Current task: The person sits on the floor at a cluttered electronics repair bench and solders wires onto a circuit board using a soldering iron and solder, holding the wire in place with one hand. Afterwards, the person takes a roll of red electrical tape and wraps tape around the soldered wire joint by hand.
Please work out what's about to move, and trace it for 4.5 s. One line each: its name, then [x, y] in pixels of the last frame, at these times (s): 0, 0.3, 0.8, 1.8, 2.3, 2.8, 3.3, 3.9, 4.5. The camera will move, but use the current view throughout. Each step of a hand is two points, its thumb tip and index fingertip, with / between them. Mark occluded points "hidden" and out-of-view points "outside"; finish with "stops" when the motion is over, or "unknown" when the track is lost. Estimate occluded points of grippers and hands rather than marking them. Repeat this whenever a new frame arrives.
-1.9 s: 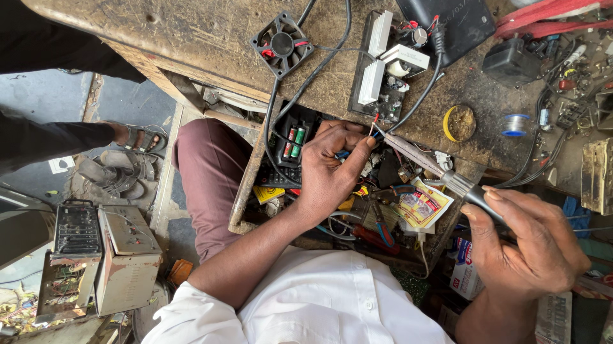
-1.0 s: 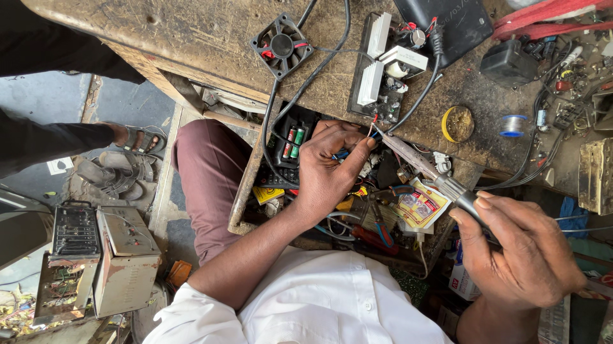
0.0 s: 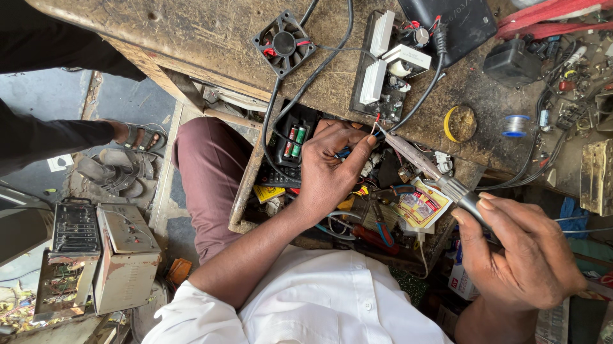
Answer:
soldering iron with black handle: [450, 187] [449, 187] [447, 187] [448, 185] [457, 182] [460, 181] [462, 180] [463, 179] [476, 181]
right hand: [463, 212]/[484, 204] [461, 212]/[481, 204] [460, 212]/[481, 206] [461, 210]/[483, 204] [472, 205]/[497, 192] [473, 203]/[500, 194] [478, 203]/[505, 193] [480, 195]/[507, 190] [498, 199]/[514, 194]

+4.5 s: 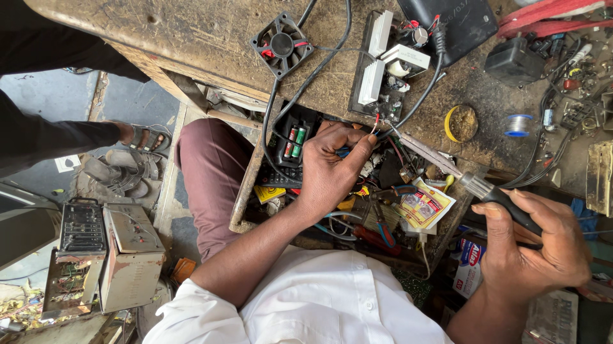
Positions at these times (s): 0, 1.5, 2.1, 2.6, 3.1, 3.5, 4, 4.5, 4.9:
soldering iron with black handle: [473, 184] [485, 185] [495, 194] [510, 201] [608, 224] outside [610, 165] [610, 171] [611, 175]
black cable with blue wire end: [373, 134] [375, 131] [380, 140] [383, 142] [377, 146] [378, 156] stops
left hand: [370, 141]/[367, 146] [371, 139]/[371, 140] [380, 151]/[381, 143] [381, 151]/[383, 147] [376, 158]/[378, 147] [378, 165]/[379, 155] [379, 160]/[381, 149] [380, 161]/[377, 140] [378, 163]/[376, 144]
right hand: [495, 203]/[512, 198] [514, 199]/[525, 198] [523, 215]/[536, 211] [543, 223]/[556, 222] outside outside outside unknown

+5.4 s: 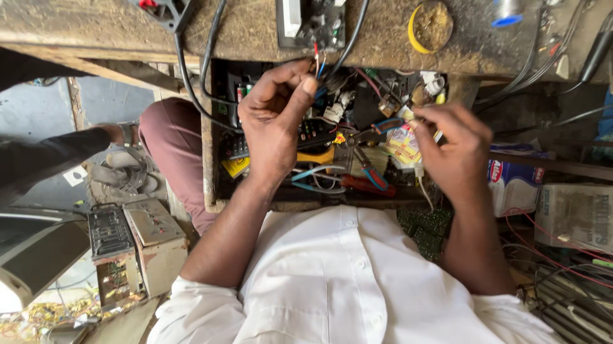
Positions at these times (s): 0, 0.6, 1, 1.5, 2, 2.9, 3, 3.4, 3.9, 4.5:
yellow-handled screwdriver: hidden hidden hidden hidden hidden [526, 37] [513, 36] [492, 37] [494, 29] [501, 27]
black cable with blue wire end: [317, 76] [317, 94] [319, 95] [321, 90] [318, 87] [318, 85] [318, 84] stops
left hand: [311, 85]/[307, 69] [291, 84]/[307, 78] [285, 82]/[306, 78] [286, 83]/[306, 80] [292, 80]/[308, 75] [295, 85]/[301, 74] stops
right hand: [414, 118]/[418, 105] [382, 84]/[382, 70] [393, 90]/[395, 80] [387, 154]/[376, 149] [380, 157]/[381, 141] [490, 36]/[533, 17] [480, 35]/[523, 16] [465, 33]/[507, 21] [471, 23]/[511, 9] [478, 21]/[519, 11]

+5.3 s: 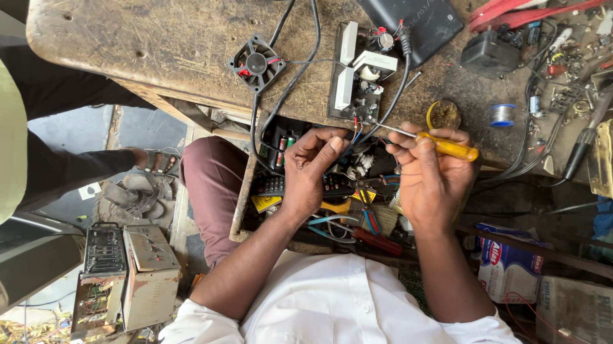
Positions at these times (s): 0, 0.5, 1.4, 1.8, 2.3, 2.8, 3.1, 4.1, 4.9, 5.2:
soldering iron with black handle: [587, 137] [587, 137] [587, 137] [587, 137] [587, 137] [598, 147] outside [519, 165] [521, 158] [528, 155]
yellow-handled screwdriver: [431, 142] [419, 138] [416, 143] [546, 114] [515, 94] stops
black cable with blue wire end: [351, 143] [350, 142] [349, 142] [348, 143] [347, 145] [345, 156] [347, 153] [347, 143] stops
left hand: [336, 143]/[342, 136] [335, 141]/[342, 134] [335, 141]/[341, 134] [331, 143]/[338, 137] [329, 145]/[336, 138] [325, 150]/[334, 145] [331, 149]/[338, 144] [331, 142]/[338, 136] stops
right hand: [427, 141]/[434, 131] [414, 139]/[420, 130] [408, 143]/[420, 132] [513, 122]/[519, 122] [598, 150]/outside [574, 168]/[598, 166] [611, 167]/outside [544, 177]/[547, 172] [545, 163]/[544, 160] [563, 158]/[551, 159]

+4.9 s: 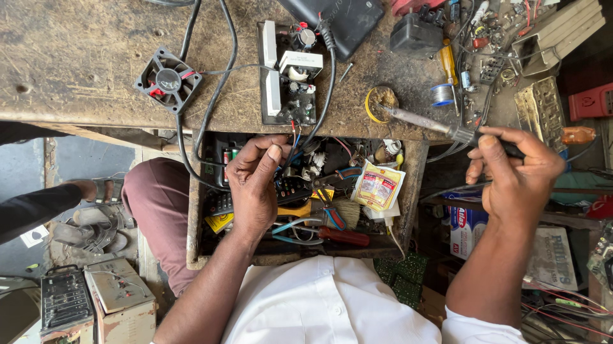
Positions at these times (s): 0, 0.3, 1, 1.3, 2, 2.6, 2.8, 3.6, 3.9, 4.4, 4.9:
soldering iron with black handle: [463, 135] [469, 131] [465, 130] [463, 126] [482, 95] [500, 116] [486, 118] [387, 143] [377, 141] [370, 141] [370, 148]
left hand: [276, 150]/[282, 141] [276, 149]/[282, 140] [276, 150]/[283, 141] [276, 150]/[282, 141] [275, 150]/[282, 141] [280, 150]/[286, 144] [282, 151]/[284, 143] stops
right hand: [485, 136]/[484, 134] [500, 129]/[490, 131] [491, 133]/[491, 130] [488, 127]/[490, 121] [509, 88]/[509, 78] [550, 108]/[532, 113] [533, 112]/[514, 114] [425, 140]/[434, 134] [415, 136]/[423, 129] [412, 139]/[420, 130] [410, 149]/[418, 139]

